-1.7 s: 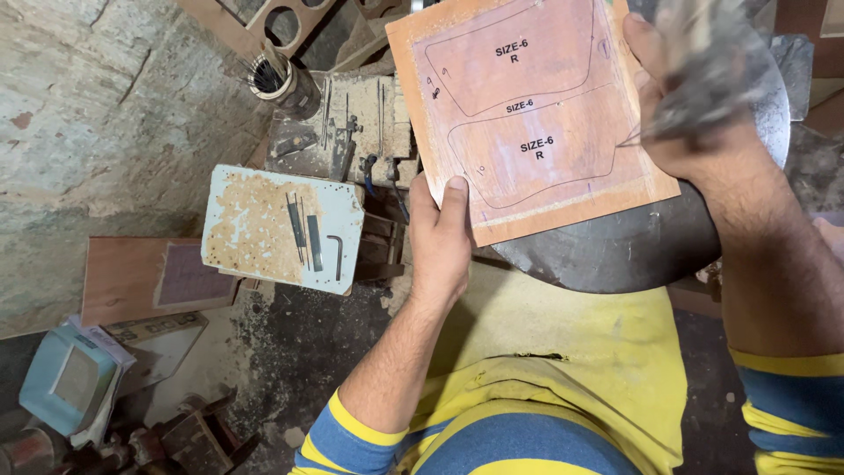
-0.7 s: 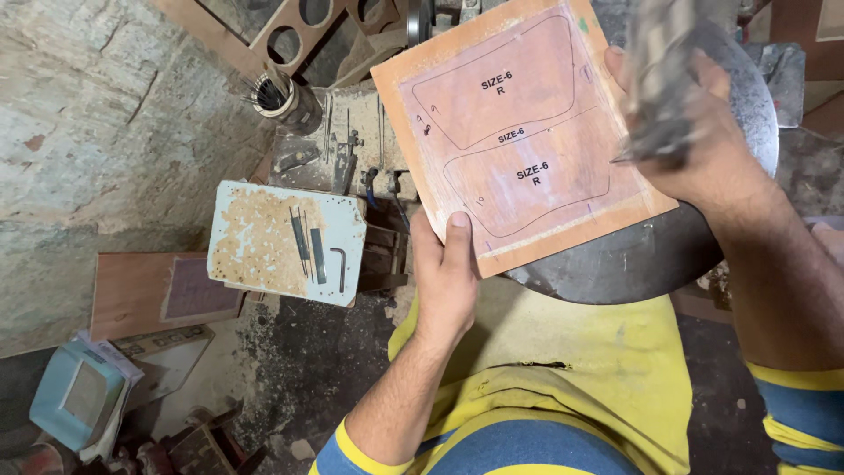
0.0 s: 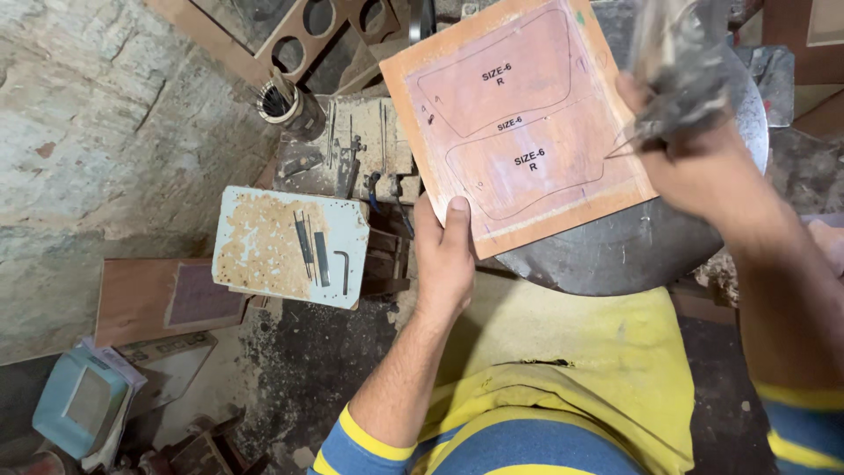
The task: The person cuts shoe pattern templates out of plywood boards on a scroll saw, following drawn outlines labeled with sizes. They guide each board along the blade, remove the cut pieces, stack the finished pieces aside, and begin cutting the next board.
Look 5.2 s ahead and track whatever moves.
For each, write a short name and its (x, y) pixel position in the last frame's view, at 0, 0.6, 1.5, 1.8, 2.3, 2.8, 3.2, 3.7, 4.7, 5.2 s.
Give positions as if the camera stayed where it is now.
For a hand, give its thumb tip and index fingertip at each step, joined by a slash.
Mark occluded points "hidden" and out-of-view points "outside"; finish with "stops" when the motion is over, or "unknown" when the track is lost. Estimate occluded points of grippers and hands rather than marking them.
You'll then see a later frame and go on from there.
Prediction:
plywood board with SIZE-6 R outlines: (513, 124) (511, 122) (503, 120) (501, 122) (496, 143) (493, 163) (501, 186) (512, 204) (521, 202) (523, 194)
left hand: (457, 201)/(453, 187) (453, 201)/(448, 184) (456, 201)/(451, 184) (429, 168)/(389, 152) (412, 130)/(375, 94) (408, 169)/(375, 154) (419, 212)/(384, 200) (430, 249)/(418, 237) (442, 252)/(428, 238) (444, 243)/(432, 230)
right hand: (642, 152)/(637, 99) (640, 194)/(645, 158) (637, 172)/(640, 148) (639, 166)/(632, 144) (646, 161)/(632, 126) (642, 139)/(627, 113) (632, 136)/(624, 95) (635, 135)/(621, 107) (638, 109)/(644, 69) (638, 104)/(640, 74)

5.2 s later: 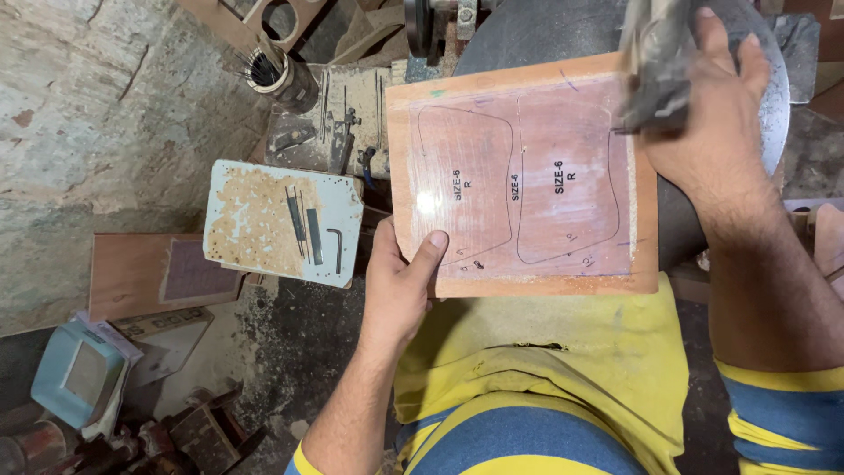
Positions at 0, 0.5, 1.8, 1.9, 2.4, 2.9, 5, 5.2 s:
plywood board with SIZE-6 R outlines: (521, 185) (523, 175) (524, 163) (524, 163) (522, 153) (523, 145) (530, 116) (528, 116)
left hand: (437, 235)/(425, 220) (438, 227)/(424, 208) (439, 209)/(422, 190) (437, 207)/(420, 186) (434, 194)/(419, 173) (434, 183)/(419, 168) (437, 143)/(424, 130) (436, 142)/(423, 130)
right hand: (647, 92)/(652, 59) (644, 100)/(650, 74) (656, 75)/(675, 45) (655, 75)/(677, 45) (687, 47)/(701, 29) (705, 33)/(719, 19) (702, 38)/(709, 8) (666, 116)/(678, 79)

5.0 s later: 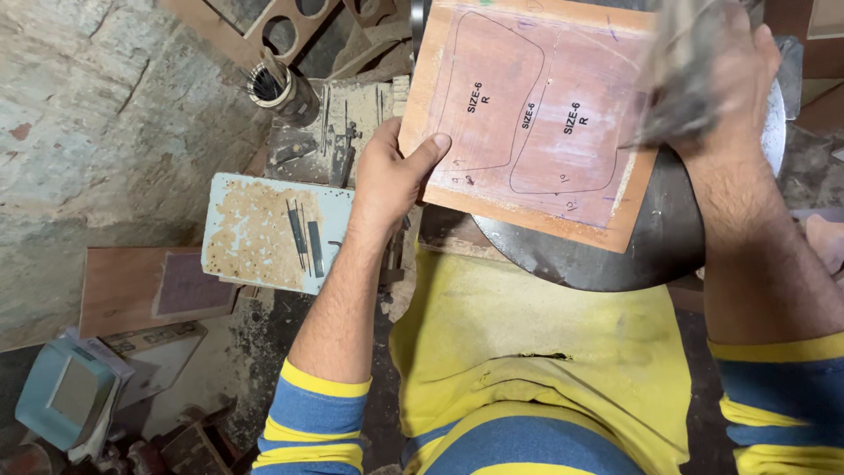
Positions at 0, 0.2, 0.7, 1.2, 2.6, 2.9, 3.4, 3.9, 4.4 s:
plywood board with SIZE-6 R outlines: (531, 116) (530, 115) (531, 115) (527, 113) (517, 111) (514, 112) (510, 111) (506, 114) (505, 123)
left hand: (443, 140)/(428, 130) (441, 139)/(427, 129) (442, 135)/(428, 126) (439, 135)/(426, 126) (432, 152)/(416, 147) (431, 157)/(414, 154) (430, 158)/(416, 152) (429, 169)/(416, 164) (438, 192)/(394, 172)
right hand: (693, 40)/(697, 13) (662, 113)/(672, 78) (597, 272)/(654, 151) (597, 263)/(650, 151) (609, 241)/(640, 130) (610, 231)/(631, 124) (611, 225)/(633, 118) (617, 211)/(631, 156) (602, 208)/(634, 140)

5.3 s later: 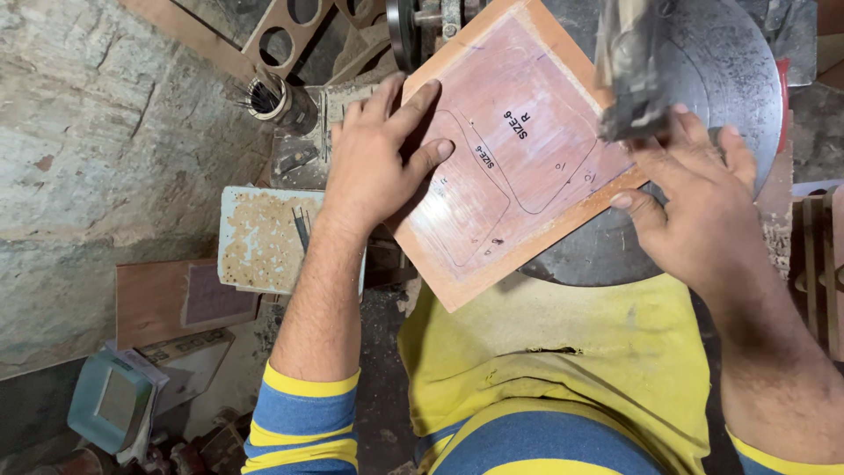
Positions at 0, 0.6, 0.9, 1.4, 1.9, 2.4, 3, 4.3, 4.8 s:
plywood board with SIZE-6 R outlines: (491, 152) (497, 170) (501, 182) (506, 195) (508, 197) (512, 196) (510, 192) (520, 173) (521, 168)
left hand: (447, 150)/(432, 86) (453, 177)/(427, 119) (446, 193)/(425, 142) (432, 220)/(397, 155) (434, 220)/(395, 159) (439, 222)/(398, 164) (438, 220)/(397, 162) (447, 204)/(403, 147) (449, 199)/(404, 141)
right hand: (619, 197)/(628, 136) (641, 183)/(640, 139) (650, 172)/(639, 135) (653, 164)/(642, 145) (657, 163)/(641, 130) (655, 178)/(647, 131) (648, 169)/(639, 125) (663, 149)/(651, 101) (664, 145)/(653, 107)

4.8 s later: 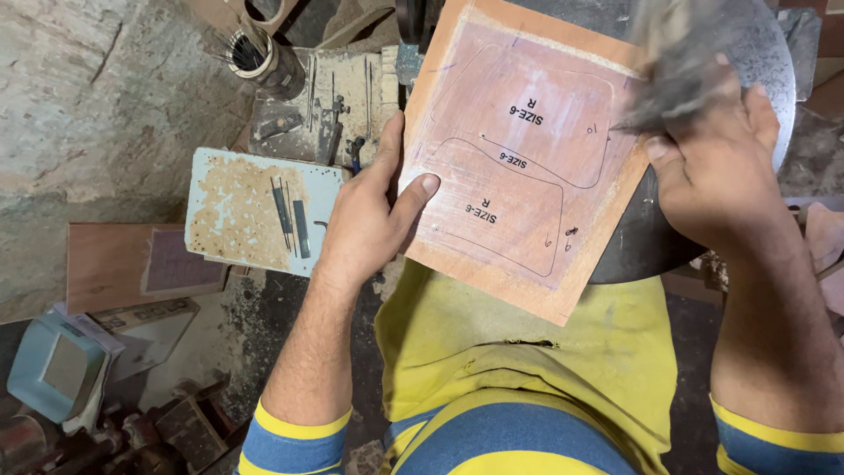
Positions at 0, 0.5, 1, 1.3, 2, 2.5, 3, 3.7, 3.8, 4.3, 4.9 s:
right hand: (658, 146)/(651, 105) (648, 177)/(661, 111) (656, 161)/(656, 96) (656, 162)/(653, 105) (653, 160)/(652, 102) (656, 149)/(646, 104) (660, 155)/(653, 110) (656, 142)/(648, 117) (657, 139)/(650, 107) (661, 142)/(659, 84) (652, 134)/(642, 108)

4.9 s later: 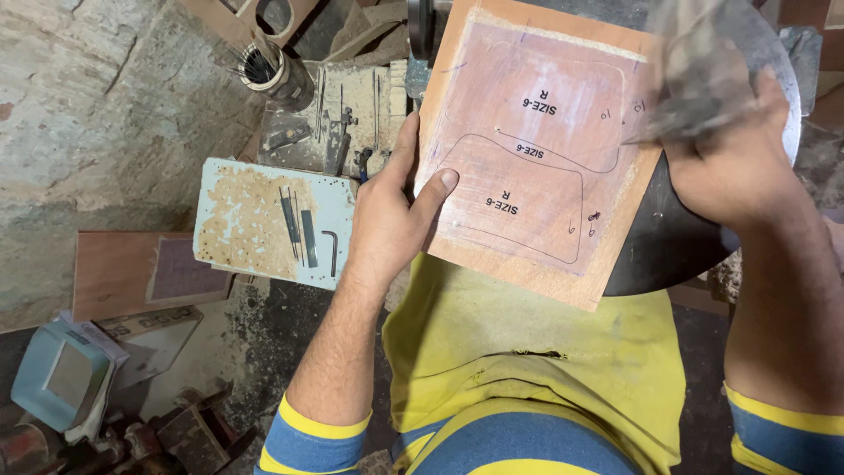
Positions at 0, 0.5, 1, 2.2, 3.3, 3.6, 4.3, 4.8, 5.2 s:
plywood board with SIZE-6 R outlines: (526, 146) (525, 143) (526, 140) (533, 149) (534, 167) (535, 168) (545, 190) (559, 201) (567, 204)
left hand: (453, 175)/(408, 112) (452, 172)/(408, 110) (452, 172)/(406, 111) (604, 111)/(645, 58) (584, 116)/(601, 62) (577, 115)/(586, 62) (576, 128)/(616, 90) (578, 133)/(610, 89) (577, 134)/(600, 86)
right hand: (672, 135)/(661, 108) (667, 143)/(665, 94) (674, 142)/(672, 111) (655, 112)/(667, 60) (640, 206)/(665, 153) (647, 194)/(662, 145) (674, 188)/(662, 148) (685, 175)/(685, 135) (696, 162)/(692, 125)

